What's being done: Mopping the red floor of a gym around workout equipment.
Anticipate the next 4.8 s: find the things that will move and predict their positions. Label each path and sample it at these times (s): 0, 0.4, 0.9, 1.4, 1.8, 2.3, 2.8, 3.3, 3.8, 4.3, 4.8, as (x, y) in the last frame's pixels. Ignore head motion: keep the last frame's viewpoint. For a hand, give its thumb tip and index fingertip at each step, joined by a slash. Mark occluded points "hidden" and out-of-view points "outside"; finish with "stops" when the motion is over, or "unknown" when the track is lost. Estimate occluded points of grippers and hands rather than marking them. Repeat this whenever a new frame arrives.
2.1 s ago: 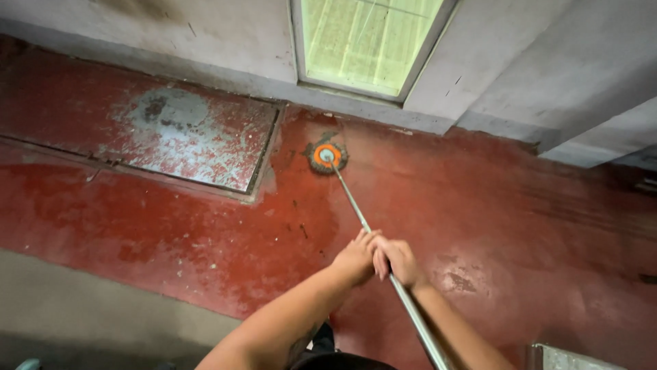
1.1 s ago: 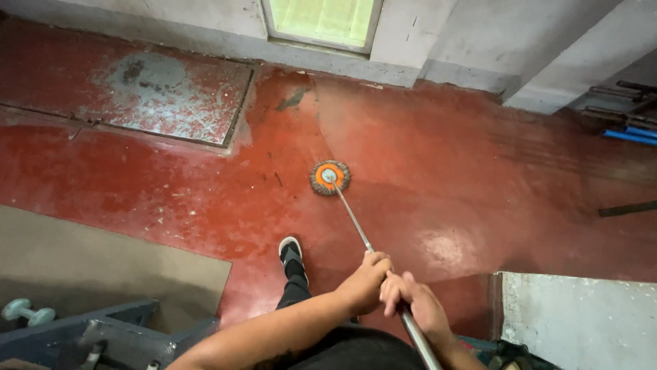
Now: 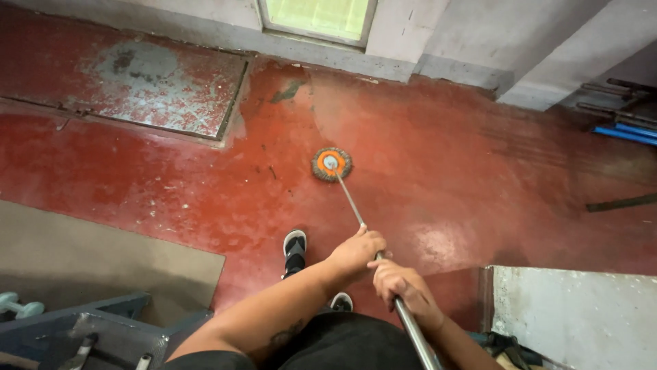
spin mop with orange head and metal handle: (361, 223) (338, 161) (327, 150) (327, 96) (310, 89) (308, 67) (342, 87) (399, 47) (294, 23) (324, 86) (358, 71)
left hand: (380, 267)/(386, 258) (354, 190)/(357, 190) (341, 191)/(347, 183) (334, 139)/(341, 124) (325, 127)/(325, 120) (323, 107)/(323, 92) (361, 130)/(360, 123) (386, 62)/(384, 65) (327, 38)/(317, 37) (323, 119)/(323, 119) (355, 93)/(355, 93)
right hand: (399, 278)/(394, 304) (356, 185)/(348, 209) (353, 176)/(344, 203) (343, 109)/(329, 127) (324, 108)/(321, 136) (316, 81)/(307, 87) (374, 95)/(358, 130) outside/(392, 27) outside/(301, 11) (290, 93)/(293, 111) (345, 85)/(345, 98)

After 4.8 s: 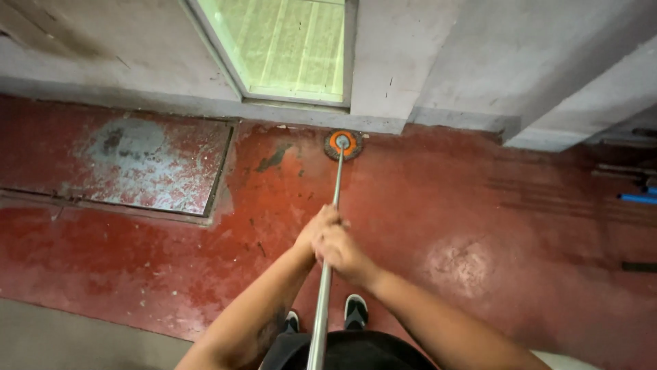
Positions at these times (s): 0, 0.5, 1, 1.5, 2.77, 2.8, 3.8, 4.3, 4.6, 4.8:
spin mop with orange head and metal handle: (336, 202) (329, 207) (353, 248) (352, 220) (352, 341) (351, 344) (351, 349) outside (365, 341) outside
left hand: (337, 214)/(338, 213) (333, 222)/(330, 224) (356, 285)/(358, 265) (356, 250)/(356, 238) outside outside outside outside outside outside
right hand: (317, 244)/(319, 253) (314, 255)/(313, 263) (347, 294)/(336, 268) (344, 257)/(334, 222) outside/(330, 369) (334, 369)/(330, 369) (331, 349)/(330, 351) outside (340, 335)/(340, 333) outside/(342, 369)

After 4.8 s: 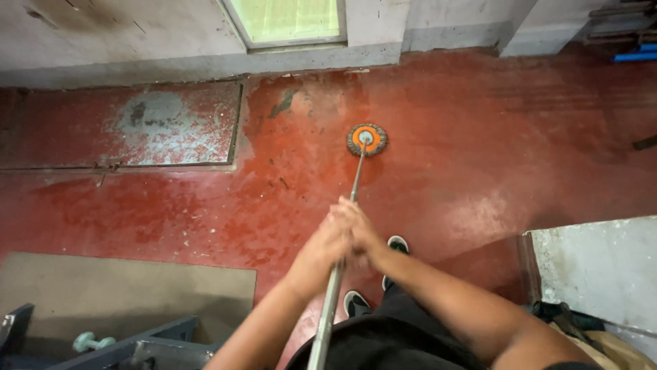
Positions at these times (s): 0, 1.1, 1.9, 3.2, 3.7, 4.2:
spin mop with orange head and metal handle: (353, 196) (307, 182) (319, 66) (450, 129) (439, 120) (454, 103)
left hand: (354, 257)/(357, 244) (326, 168)/(322, 178) (354, 67)/(352, 84) (519, 162)/(529, 150) (482, 162)/(495, 155) (509, 151)/(516, 137)
right hand: (340, 231)/(336, 219) (324, 239)/(332, 178) (357, 154)/(377, 98) (435, 148)/(431, 144) (467, 132)/(455, 139) (464, 120)/(451, 124)

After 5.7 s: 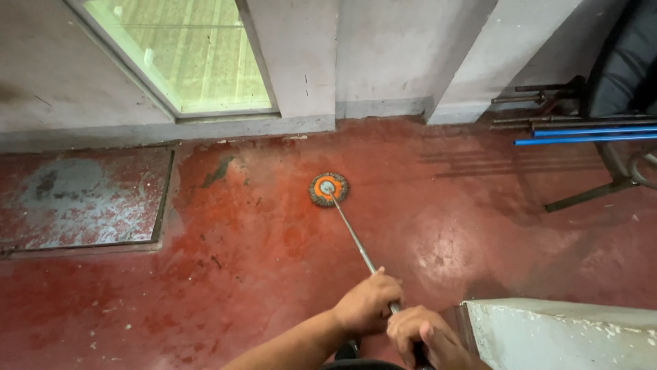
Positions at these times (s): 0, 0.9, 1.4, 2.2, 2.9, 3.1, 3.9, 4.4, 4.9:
spin mop with orange head and metal handle: (368, 261) (373, 261) (369, 232) (376, 226) (391, 224) (388, 240) (368, 191) (376, 211) (380, 165)
left hand: (396, 316)/(399, 305) (405, 300)/(394, 297) (391, 269)/(394, 258) (399, 267)/(404, 241) (398, 260)/(403, 252) (395, 277)/(398, 267) (381, 226)/(387, 216) (387, 254)/(391, 243) (381, 204)/(392, 183)
right hand: (433, 328)/(416, 359) (424, 306)/(408, 347) (407, 250)/(394, 293) (427, 249)/(404, 283) (436, 251)/(409, 285) (432, 282)/(404, 313) (398, 225)/(384, 251) (421, 254)/(395, 285) (399, 193)/(386, 215)

